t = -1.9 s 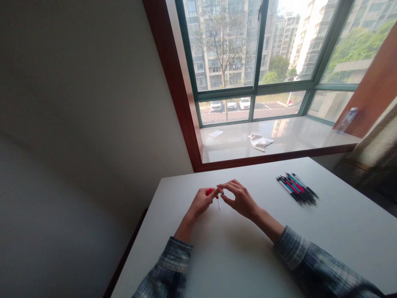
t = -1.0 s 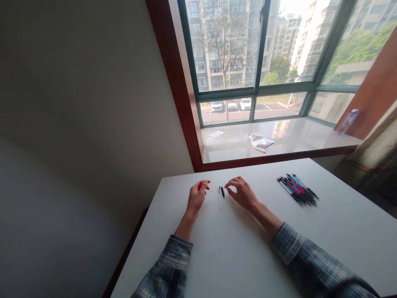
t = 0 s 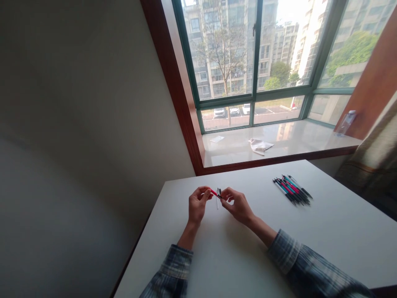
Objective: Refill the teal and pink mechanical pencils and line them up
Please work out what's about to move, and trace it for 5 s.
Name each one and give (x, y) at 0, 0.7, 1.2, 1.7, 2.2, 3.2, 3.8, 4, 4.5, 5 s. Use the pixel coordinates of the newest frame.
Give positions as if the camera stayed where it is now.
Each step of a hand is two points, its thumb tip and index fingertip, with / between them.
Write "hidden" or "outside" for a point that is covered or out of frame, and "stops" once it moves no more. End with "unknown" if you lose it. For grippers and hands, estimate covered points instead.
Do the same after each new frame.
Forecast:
pink pen barrel: (215, 194) (227, 186) (219, 196) (218, 197) stops
left hand: (211, 190)/(210, 189) (217, 195)/(216, 194) (209, 192)/(207, 193) (210, 192)/(208, 192) (215, 193)/(214, 190) (204, 188)/(206, 189) (204, 188)/(206, 189) (204, 188)/(205, 192) (199, 186)/(196, 201) (201, 185)/(197, 199)
right hand: (221, 200)/(221, 198) (231, 185)/(231, 182) (227, 206)/(222, 206) (225, 205)/(220, 204) (221, 201)/(219, 198) (216, 194)/(213, 197) (215, 196)/(213, 198) (217, 192)/(216, 194) (268, 170)/(275, 184) (282, 182)/(291, 184)

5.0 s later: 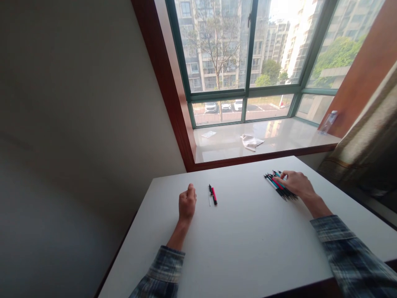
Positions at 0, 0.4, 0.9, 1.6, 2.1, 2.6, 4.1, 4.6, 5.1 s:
pink pen barrel: (281, 182) (281, 180) (205, 206) (208, 199) (210, 196) (210, 197) (196, 192) (203, 193) (210, 199)
black pen grip section: hidden hidden hidden (216, 193) (216, 192) (215, 193) (201, 183) (209, 185) (218, 194)
left hand: (193, 183)/(189, 199) (195, 184)/(190, 201) (205, 189)/(214, 204) (216, 195)/(219, 197) (214, 195)/(216, 202) (213, 195)/(215, 201) (200, 191)/(201, 190) (206, 192)/(207, 191) (215, 197)/(215, 200)
right hand: (275, 179)/(283, 181) (274, 178)/(279, 180) (215, 204)/(209, 204) (221, 186)/(232, 195) (219, 189)/(221, 194) (218, 190)/(218, 191) (216, 185)/(214, 185) (215, 193)/(221, 196) (218, 186)/(228, 195)

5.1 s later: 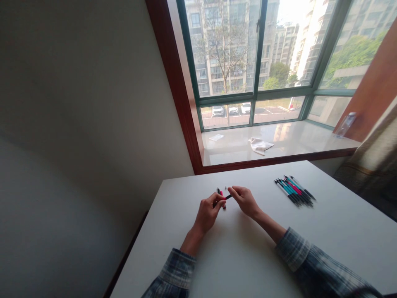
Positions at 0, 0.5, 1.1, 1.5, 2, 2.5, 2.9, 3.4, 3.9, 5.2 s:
black pen grip section: (228, 197) (228, 193) (225, 190) (226, 192) (226, 190) (225, 192) (225, 190) (226, 188) (233, 181) (236, 194)
thin pen refill: hidden hidden hidden hidden hidden hidden hidden hidden (230, 191) (215, 182)
left hand: (226, 200)/(226, 203) (224, 197)/(224, 204) (222, 196)/(223, 203) (223, 196)/(224, 202) (223, 196)/(222, 201) (223, 196)/(223, 201) (222, 195)/(222, 202) (223, 195)/(225, 203) (228, 198)/(229, 201) (217, 192)/(217, 194)
right hand: (229, 189)/(238, 198) (228, 188)/(231, 191) (229, 189)/(228, 178) (229, 189)/(228, 180) (229, 189)/(228, 182) (229, 189)/(228, 183) (229, 190)/(228, 181) (230, 190)/(229, 176) (236, 181)/(237, 165) (239, 200)/(229, 188)

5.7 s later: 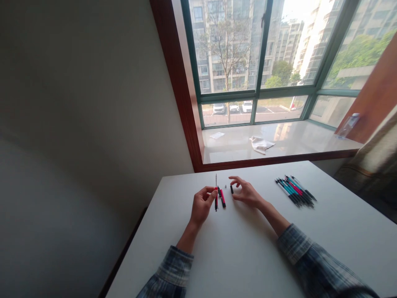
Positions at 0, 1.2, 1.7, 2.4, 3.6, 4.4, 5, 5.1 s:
pink pen barrel: (216, 200) (219, 200) (208, 190) (202, 191) (200, 191) (200, 192) (212, 195) (213, 197)
thin pen refill: (216, 180) (221, 186) (227, 184) (213, 196) (226, 200) stops
left hand: (218, 191)/(218, 192) (223, 194)/(223, 194) (212, 187)/(212, 192) (212, 187)/(212, 193) (210, 186)/(209, 193) (211, 186)/(211, 193) (221, 193)/(223, 199) (223, 194)/(226, 200)
right hand: (234, 196)/(229, 179) (220, 189)/(219, 192) (227, 185)/(225, 183) (216, 204)/(217, 204) (232, 203)/(227, 205) (227, 203)/(225, 207) (224, 198)/(218, 190) (223, 200)/(217, 192)

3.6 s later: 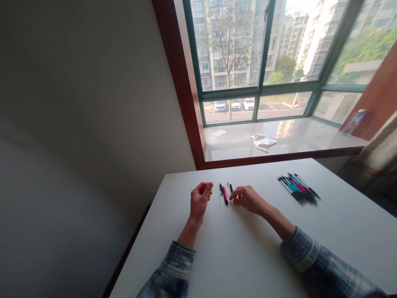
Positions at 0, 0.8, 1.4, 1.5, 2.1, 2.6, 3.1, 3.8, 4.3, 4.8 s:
pink pen barrel: (203, 188) (204, 188) (216, 192) (217, 194) (209, 191) (208, 192) (217, 195) (215, 191) (227, 182) (230, 180)
left hand: (213, 183)/(212, 189) (214, 183)/(214, 189) (225, 189)/(227, 195) (227, 191)/(229, 197) (219, 185)/(218, 181) (216, 184)/(218, 181) (217, 184)/(224, 181) (215, 184)/(211, 179) (220, 187)/(218, 185) (218, 187)/(216, 186)
right hand: (235, 200)/(230, 202) (231, 200)/(229, 203) (228, 195)/(222, 187) (226, 196)/(220, 188) (229, 189)/(224, 180) (232, 186)/(227, 182) (216, 206)/(218, 202) (221, 199)/(220, 195) (234, 180)/(234, 178) (238, 180)/(238, 178)

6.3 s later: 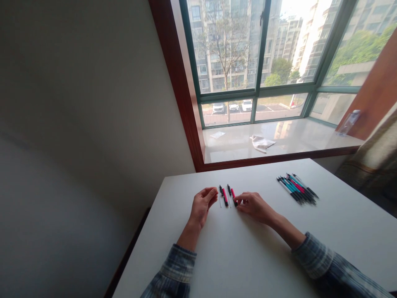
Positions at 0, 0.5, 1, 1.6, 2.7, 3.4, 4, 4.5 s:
left hand: (218, 190)/(217, 190) (224, 193)/(221, 191) (230, 197)/(228, 197) (219, 187)/(215, 182) (217, 188)/(215, 186) (214, 184)/(210, 193) stops
right hand: (239, 206)/(232, 203) (236, 206)/(231, 201) (229, 197)/(229, 197) (233, 185)/(231, 186) (230, 192)/(228, 196) (257, 174)/(261, 182) (299, 186)/(300, 187) (297, 185)/(299, 186)

